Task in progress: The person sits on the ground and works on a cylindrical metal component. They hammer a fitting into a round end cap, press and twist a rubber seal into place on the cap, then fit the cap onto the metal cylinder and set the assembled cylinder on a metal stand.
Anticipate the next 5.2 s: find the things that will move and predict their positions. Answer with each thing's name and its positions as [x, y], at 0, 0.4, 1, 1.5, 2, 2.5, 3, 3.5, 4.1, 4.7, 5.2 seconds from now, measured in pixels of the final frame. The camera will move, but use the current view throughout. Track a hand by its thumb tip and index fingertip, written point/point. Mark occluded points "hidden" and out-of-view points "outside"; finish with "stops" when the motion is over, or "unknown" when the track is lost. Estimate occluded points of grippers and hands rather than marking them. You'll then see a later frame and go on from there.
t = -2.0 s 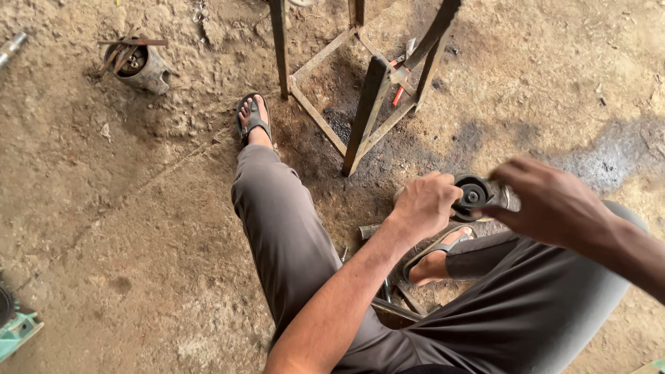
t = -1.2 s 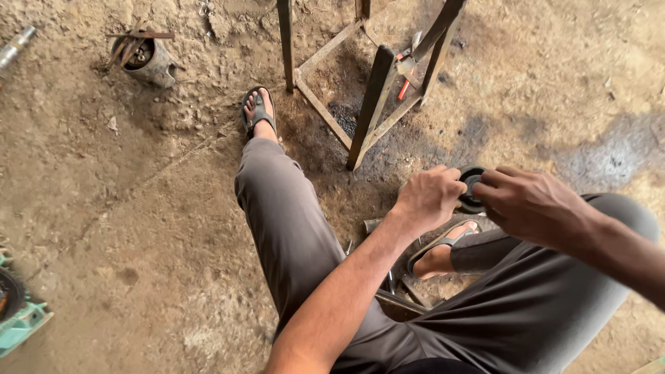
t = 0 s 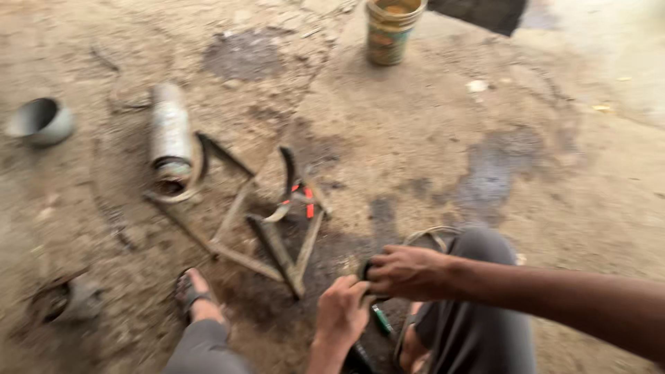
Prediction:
rusty steel cylinder with black end cap: [369, 278] [375, 279] [376, 284] [387, 287] [386, 288] [387, 288] [386, 284] [387, 283] [383, 280] [393, 281] [393, 274]
thin black hex key: hidden [380, 288] [394, 279] [397, 278] [400, 278] [403, 277] hidden hidden hidden hidden [405, 263]
left hand: [372, 297]/[367, 287] [371, 298]/[367, 287] [373, 306]/[367, 290] [391, 284]/[394, 274] [387, 283]/[395, 274] [386, 284]/[397, 275] [391, 296]/[392, 274] [394, 296]/[393, 276] [400, 282]/[402, 276] [400, 282]/[400, 275] [413, 277]/[409, 258]
right hand: [391, 295]/[381, 288] [376, 294]/[390, 279] [401, 279]/[402, 272] [393, 276]/[402, 270] [396, 265]/[405, 272] [400, 263]/[409, 270] [415, 287]/[390, 281] [418, 281]/[402, 277] [419, 279]/[391, 272] [407, 286]/[411, 280] [430, 266]/[427, 262]

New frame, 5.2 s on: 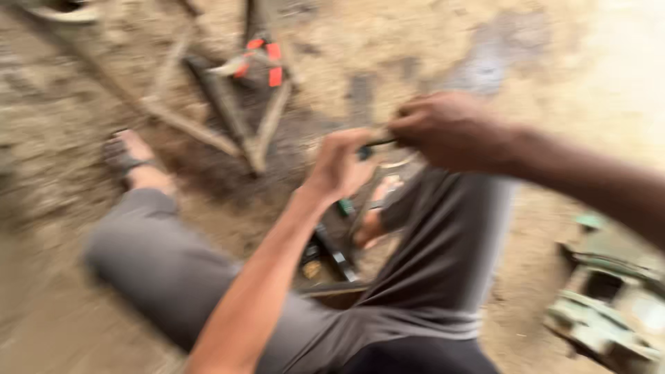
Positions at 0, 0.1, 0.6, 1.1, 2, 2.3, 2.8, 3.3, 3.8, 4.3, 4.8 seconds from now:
rusty steel cylinder with black end cap: [364, 154] [364, 154] [363, 159] [363, 156] [361, 158] [350, 159] [361, 161] [360, 155] [361, 164] [344, 161] [351, 160]
thin black hex key: [380, 142] [403, 132] hidden hidden hidden [375, 153] [381, 149] [387, 145] [393, 141] [387, 151] [390, 156]
left hand: [386, 160]/[386, 138] [371, 157]/[376, 134] [369, 156]/[377, 143] [371, 153]/[377, 146] [376, 152]/[368, 144] [352, 155]/[351, 137] [371, 159]/[375, 150] [379, 159]/[376, 155] [389, 149]/[381, 145] [366, 150]/[369, 151] [371, 156]/[376, 155]
right hand: [409, 149]/[406, 144] [399, 141]/[401, 135] [384, 151]/[391, 150] [385, 155]/[385, 149] [384, 150]/[391, 152] [382, 150]/[395, 155] [378, 160]/[376, 153] [370, 154]/[400, 164] [400, 144]/[405, 140] [400, 148]/[413, 149] [395, 151]/[403, 151]

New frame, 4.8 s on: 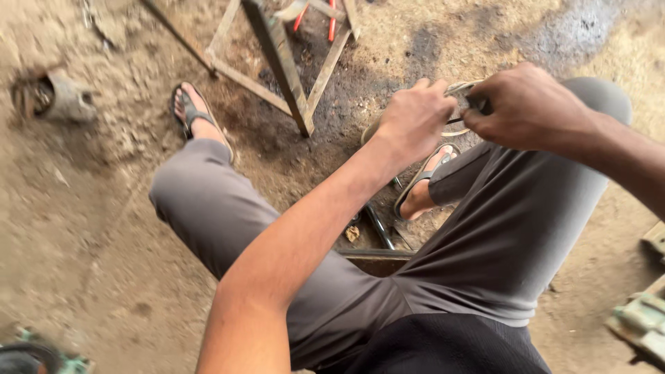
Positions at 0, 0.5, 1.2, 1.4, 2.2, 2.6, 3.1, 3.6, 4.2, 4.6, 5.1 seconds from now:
rusty steel cylinder with black end cap: [410, 123] [432, 125] [426, 130] [424, 130] [420, 128] [420, 129] [401, 122] [400, 128] [393, 124] [395, 123] [419, 119]
thin black hex key: [457, 119] [449, 123] hidden hidden hidden hidden [445, 128] [453, 132] [468, 128] [465, 124] [467, 111]
left hand: [435, 118]/[440, 118] [432, 125]/[439, 112] [427, 122]/[434, 115] [431, 119]/[437, 115] [433, 132]/[431, 121] [423, 139]/[439, 114] [434, 126]/[451, 125] [445, 137]/[454, 122] [442, 116]/[451, 124] [444, 134]/[450, 120] [425, 105]/[436, 89]
right hand: [464, 114]/[473, 115] [466, 121]/[478, 126] [447, 115]/[458, 115] [455, 121]/[459, 125] [449, 130]/[441, 126] [451, 150]/[437, 138] [461, 128]/[483, 119] [484, 140]/[481, 130] [462, 118]/[497, 138] [473, 134]/[488, 135] [496, 117]/[506, 117]

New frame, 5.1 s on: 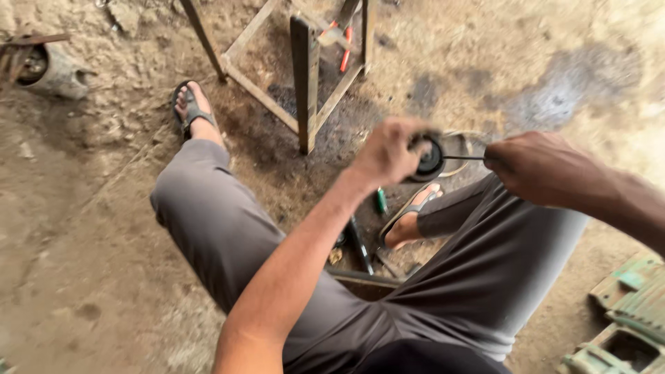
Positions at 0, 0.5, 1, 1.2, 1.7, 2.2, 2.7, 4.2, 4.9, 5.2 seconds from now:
rusty steel cylinder with black end cap: [422, 158] [420, 161] [419, 159] [418, 158] [416, 158] [424, 160] [421, 154] [413, 153] [416, 154] [402, 172]
thin black hex key: [465, 158] [433, 167] [439, 168] [435, 165] [425, 156] hidden hidden hidden hidden hidden
left hand: [429, 147]/[440, 135] [406, 152]/[411, 143] [409, 151]/[417, 145] [407, 149]/[416, 143] [410, 156]/[422, 150] [427, 164]/[430, 162] [419, 158]/[422, 134] [372, 138]/[378, 138] [390, 148]/[390, 168] [376, 150]/[399, 162]
right hand: [490, 167]/[497, 169] [450, 172]/[450, 173] [438, 170]/[446, 174] [431, 176]/[445, 181] [428, 164]/[426, 161] [445, 154]/[436, 154] [464, 130]/[453, 115] [440, 100]/[440, 108] [430, 109]/[421, 131] [411, 144]/[404, 155]

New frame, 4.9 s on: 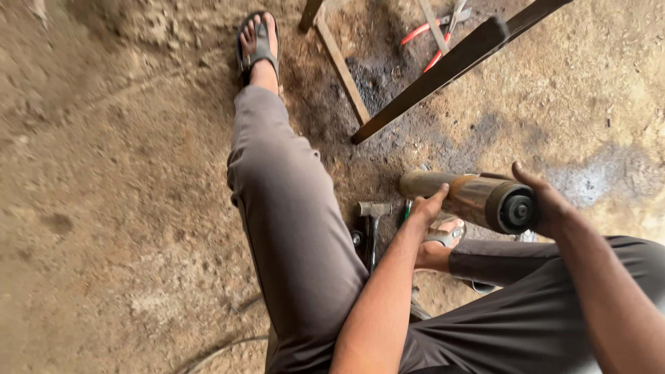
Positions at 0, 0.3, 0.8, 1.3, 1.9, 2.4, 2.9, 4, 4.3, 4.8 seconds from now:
rusty steel cylinder with black end cap: [473, 198] [452, 210] [402, 228] [406, 234] [472, 212] [468, 198] outside outside outside outside
left hand: [449, 182]/[431, 197] [433, 178]/[445, 196] [402, 200]/[412, 218] [421, 221]/[415, 232] [492, 238]/[447, 192] [487, 236]/[438, 189] outside/[633, 45] outside outside outside
right hand: [517, 168]/[489, 180] [482, 192]/[463, 196] [426, 199]/[396, 210] [417, 211]/[394, 221] [497, 212]/[477, 214] [473, 205]/[454, 198] outside outside outside [615, 90]/[612, 74]

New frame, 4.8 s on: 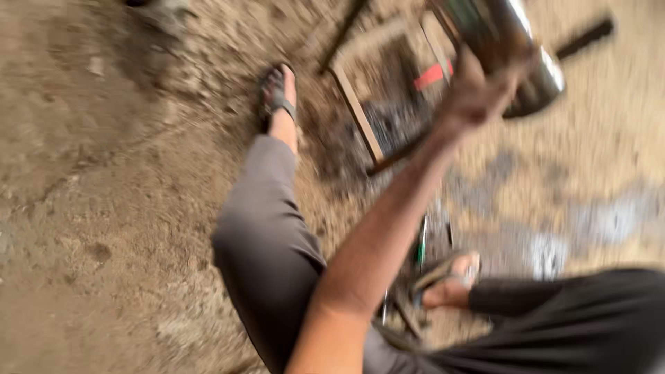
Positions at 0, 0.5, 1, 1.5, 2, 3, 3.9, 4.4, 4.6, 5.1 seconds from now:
rusty steel cylinder with black end cap: [499, 42] [505, 50] [484, 13] [472, 19] [458, 20] [459, 19] [480, 18] outside outside outside
black-handled hammer: [386, 303] [386, 303] [382, 256] [392, 241] [415, 241] [419, 255] [414, 234] [371, 245] [349, 250] [349, 250]
left hand: [535, 54]/[498, 35] [496, 64]/[455, 27] [478, 68]/[456, 20] [465, 70]/[446, 23] [454, 65]/[437, 20] [454, 68]/[435, 13] [482, 69]/[455, 19] [487, 77]/[459, 22] [499, 82]/[456, 27] [368, 53]/[358, 56]
right hand: [608, 146]/[607, 130] [397, 247]/[407, 249] [367, 248]/[382, 254] [380, 225]/[396, 237] [403, 207]/[404, 223] [397, 226]/[400, 238] [384, 212]/[391, 225] [405, 188]/[408, 204] [411, 186]/[411, 203] [418, 191]/[409, 212]

